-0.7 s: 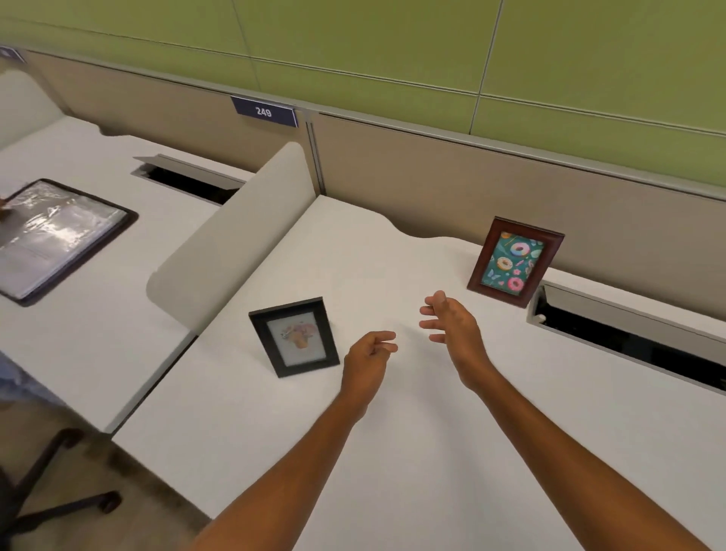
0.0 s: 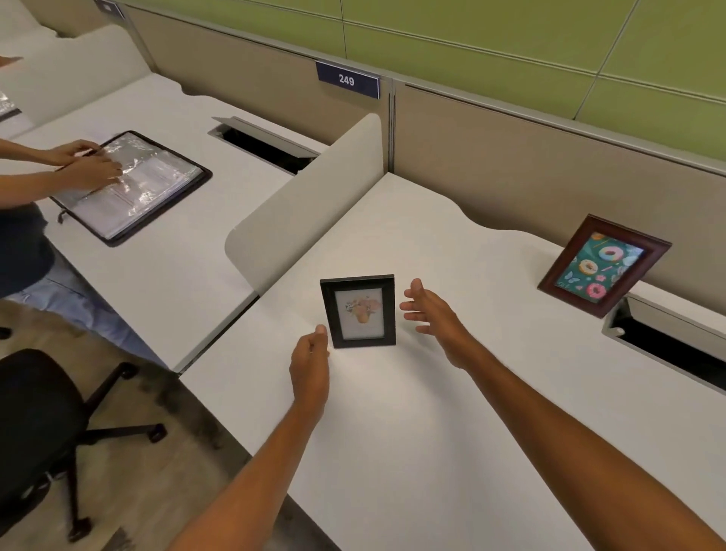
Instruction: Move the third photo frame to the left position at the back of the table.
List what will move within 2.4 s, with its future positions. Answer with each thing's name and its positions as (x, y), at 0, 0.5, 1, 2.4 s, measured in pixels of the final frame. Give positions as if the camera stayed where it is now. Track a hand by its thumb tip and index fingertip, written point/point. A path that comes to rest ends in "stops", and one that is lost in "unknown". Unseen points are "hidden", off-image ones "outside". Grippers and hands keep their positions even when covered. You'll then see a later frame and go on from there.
black photo frame with flower picture: (360, 311) (360, 311) (365, 302) (398, 182)
left hand: (318, 326)/(331, 337) (324, 295)/(346, 296) (323, 275)/(351, 287) (371, 155)/(387, 163)
right hand: (416, 279)/(403, 295) (393, 267)/(372, 289) (392, 253)/(374, 272) (415, 137)/(402, 157)

